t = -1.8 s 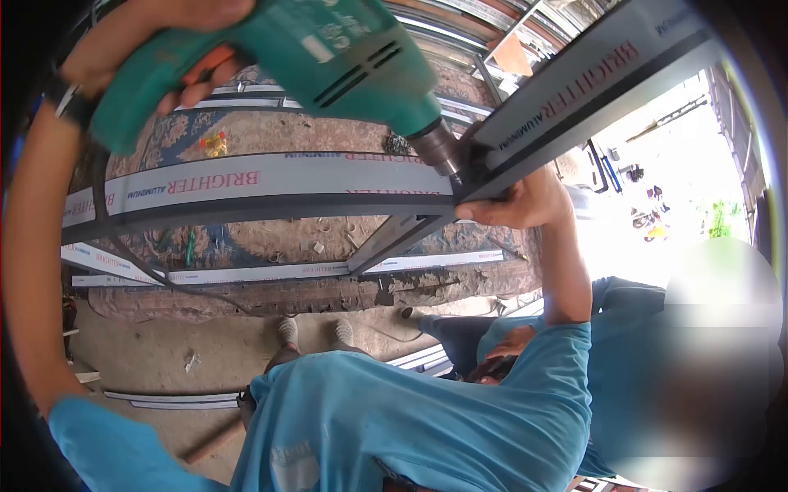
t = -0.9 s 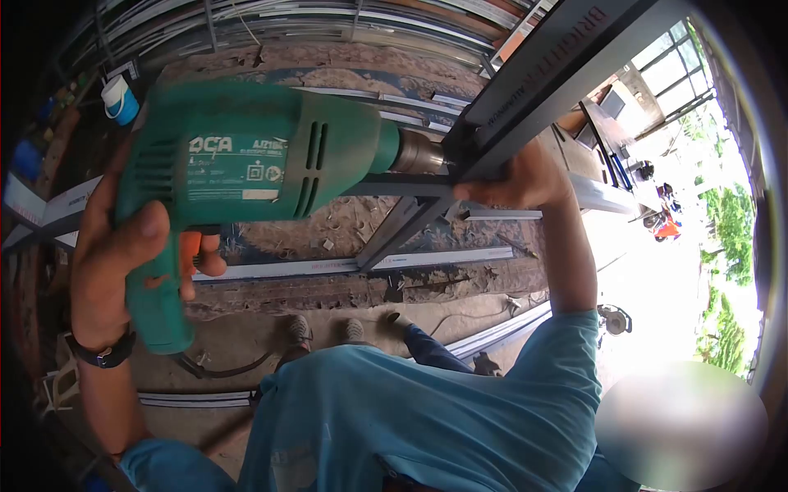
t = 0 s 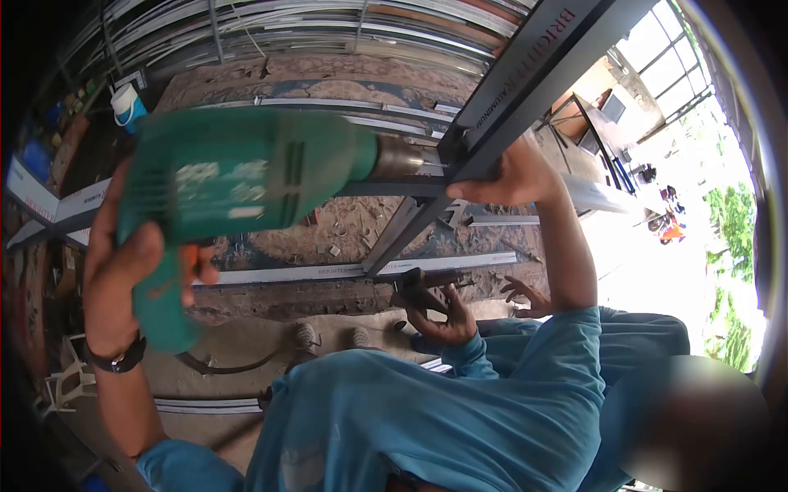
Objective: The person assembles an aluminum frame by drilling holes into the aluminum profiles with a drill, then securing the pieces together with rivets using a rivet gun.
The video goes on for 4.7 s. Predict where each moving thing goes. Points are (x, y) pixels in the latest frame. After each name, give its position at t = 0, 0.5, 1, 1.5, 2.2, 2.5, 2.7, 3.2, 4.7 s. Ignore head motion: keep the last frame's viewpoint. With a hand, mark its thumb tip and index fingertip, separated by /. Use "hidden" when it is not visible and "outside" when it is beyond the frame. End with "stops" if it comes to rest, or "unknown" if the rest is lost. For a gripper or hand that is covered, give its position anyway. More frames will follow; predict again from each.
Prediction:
green electric drill: (228, 182) (228, 263) (253, 257) (240, 232) stops
left hand: (147, 217)/(169, 158) (210, 277)/(218, 272) (246, 233)/(254, 235) unknown
right hand: (457, 195)/(457, 143) (483, 182)/(486, 155) (483, 202)/(476, 152) (458, 187)/(464, 145) (464, 196)/(475, 169) (453, 209)/(462, 193) (350, 295)/(364, 269) (466, 197)/(477, 171) (471, 198)/(485, 177)

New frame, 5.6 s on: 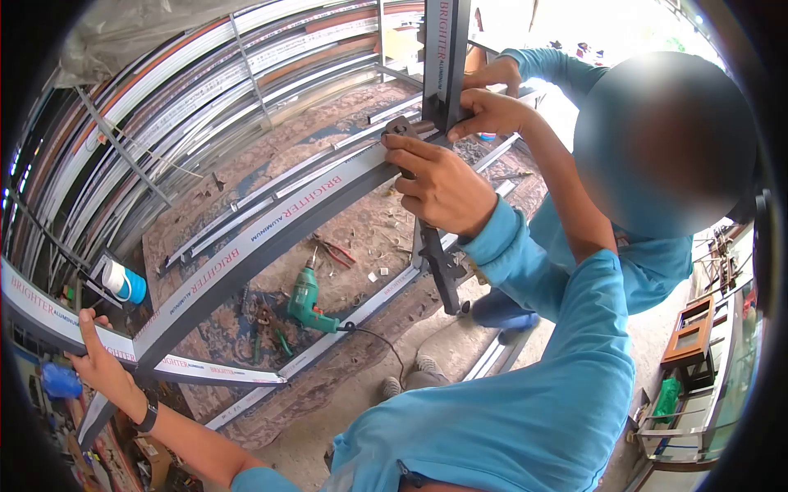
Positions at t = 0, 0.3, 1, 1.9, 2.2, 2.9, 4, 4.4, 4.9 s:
green electric drill: (304, 301) (304, 301) (304, 301) (304, 301) (304, 301) (303, 293) (309, 362) (320, 351) (293, 342)
left hand: (81, 311)/(78, 311) (83, 310)/(79, 311) (84, 312)/(75, 311) (95, 377)/(80, 371) (334, 285)/(322, 275) (315, 298)/(315, 303) (319, 386)/(315, 373) (328, 378)/(324, 365) (290, 394)/(289, 365)
right hand: (454, 142)/(443, 123) (455, 142)/(443, 124) (448, 138)/(433, 120) (427, 97)/(416, 94) (448, 96)/(438, 97) (420, 89)/(420, 96) (418, 86)/(418, 93) (420, 73)/(418, 90) (427, 81)/(430, 97)

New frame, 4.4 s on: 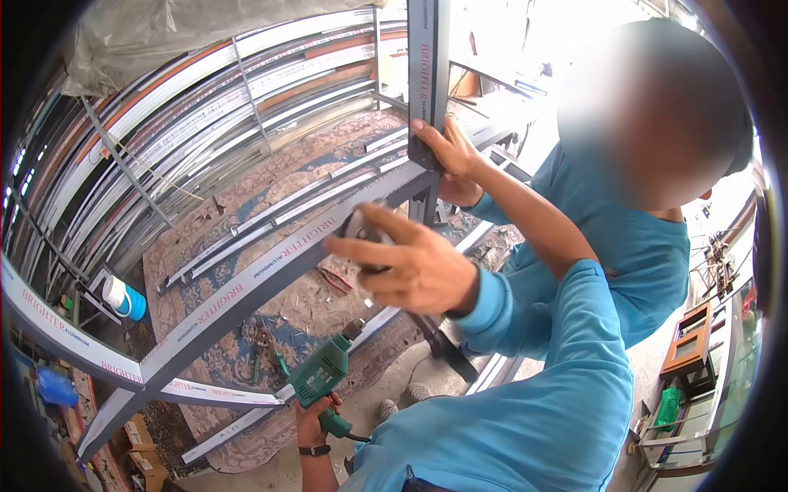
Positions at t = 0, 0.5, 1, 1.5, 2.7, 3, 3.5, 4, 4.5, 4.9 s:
green electric drill: (320, 374) (294, 368) (325, 245) (332, 231) (327, 221) (324, 217) (324, 214) (326, 209) (310, 183) (307, 159)
left hand: (327, 398)/(323, 387) (293, 411)/(293, 385) (319, 270)/(297, 249) (329, 254)/(306, 236) (321, 235)/(305, 223) (318, 228)/(309, 221) (320, 223)/(313, 222) (327, 213)/(319, 209) (298, 177)/(302, 200) (287, 149)/(292, 171)
right hand: (412, 117)/(411, 131) (418, 125)/(422, 137) (413, 130)/(420, 137) (414, 132)/(417, 137) (413, 130)/(415, 133) (411, 130)/(414, 135) (416, 129)/(414, 128) (419, 135)/(414, 134) stops

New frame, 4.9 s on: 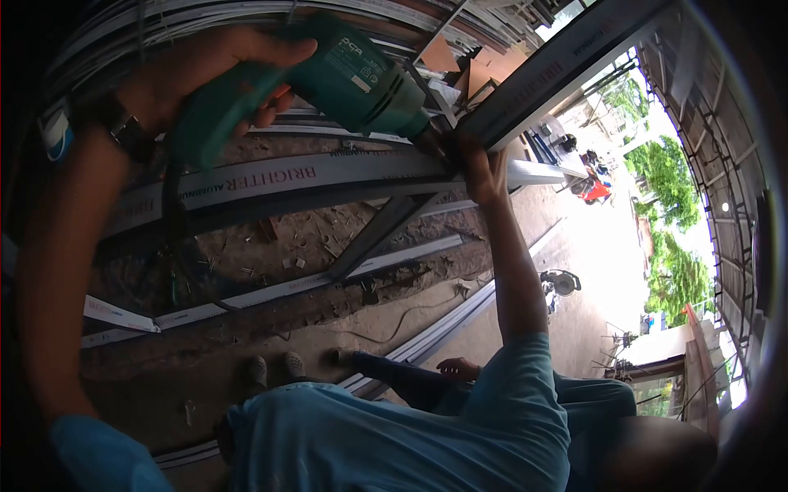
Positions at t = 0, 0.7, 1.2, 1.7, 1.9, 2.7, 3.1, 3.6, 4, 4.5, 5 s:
green electric drill: (335, 80) (351, 61) (331, 100) (360, 63) (358, 66) (294, 190) (208, 285) (208, 252) (200, 263) stops
left hand: (321, 47)/(300, 83) (323, 30)/(318, 58) (333, 80)/(308, 89) (333, 30)/(321, 59) (341, 26)/(327, 51) (272, 250)/(234, 126) (196, 303)/(205, 300) (205, 256)/(214, 259) (87, 296)/(93, 210) (66, 240)/(68, 204) (68, 247)/(67, 210)

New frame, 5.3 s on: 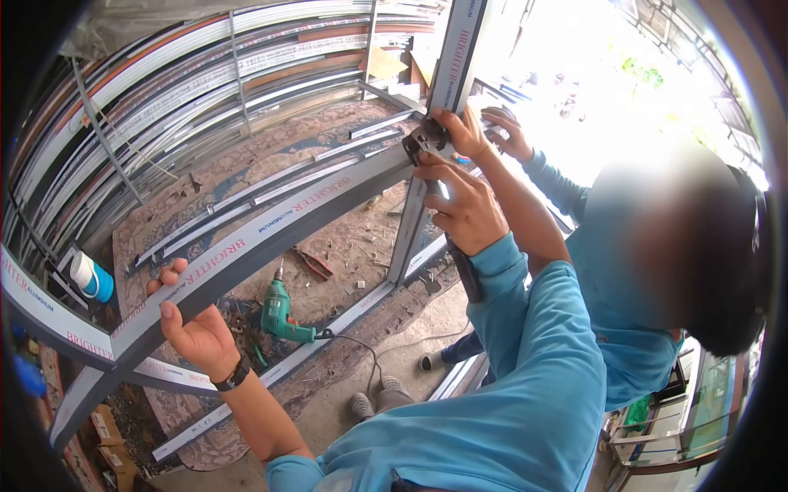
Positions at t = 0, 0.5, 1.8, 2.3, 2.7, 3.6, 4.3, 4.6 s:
left hand: (167, 306)/(156, 280) (168, 304)/(158, 279) (166, 307)/(156, 280) (178, 298)/(165, 276) (169, 307)/(156, 284) (173, 312)/(162, 290) (169, 313)/(160, 288) (293, 300)/(281, 296)
right hand: (437, 113)/(430, 112) (435, 117)/(425, 111) (439, 113)/(435, 117) (447, 117)/(441, 120) (445, 114)/(431, 115) (443, 122)/(432, 124) (440, 121)/(431, 116) (444, 143)/(446, 130)

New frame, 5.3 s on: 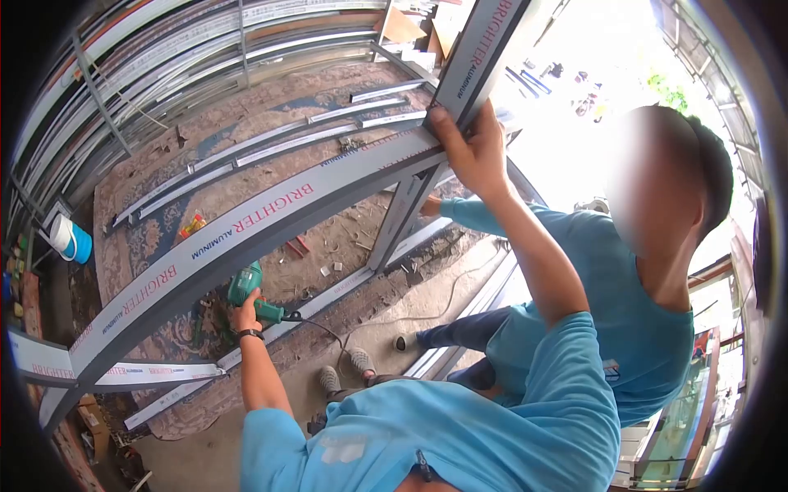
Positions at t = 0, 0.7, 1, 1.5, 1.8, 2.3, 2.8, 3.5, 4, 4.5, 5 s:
green electric drill: (248, 288) (269, 378) (223, 392) (319, 270) (297, 276) (305, 252) (307, 223) (290, 205) (299, 195) (288, 214) (287, 201)
left hand: (254, 288)/(249, 293) (277, 405)/(264, 368) (216, 376)/(209, 296) (271, 231)/(256, 193) (279, 230)/(262, 192) (280, 228)/(260, 188) (282, 190)/(289, 211) (266, 159)/(285, 228) (276, 141)/(291, 218) (288, 150)/(291, 212) (252, 122)/(303, 175)
right hand: (435, 113)/(454, 95) (447, 84)/(443, 101) (452, 86)/(442, 97) (463, 86)/(440, 101) (464, 87)/(441, 100) (466, 85)/(445, 102) (465, 82)/(444, 104) (459, 76)/(442, 89) stops

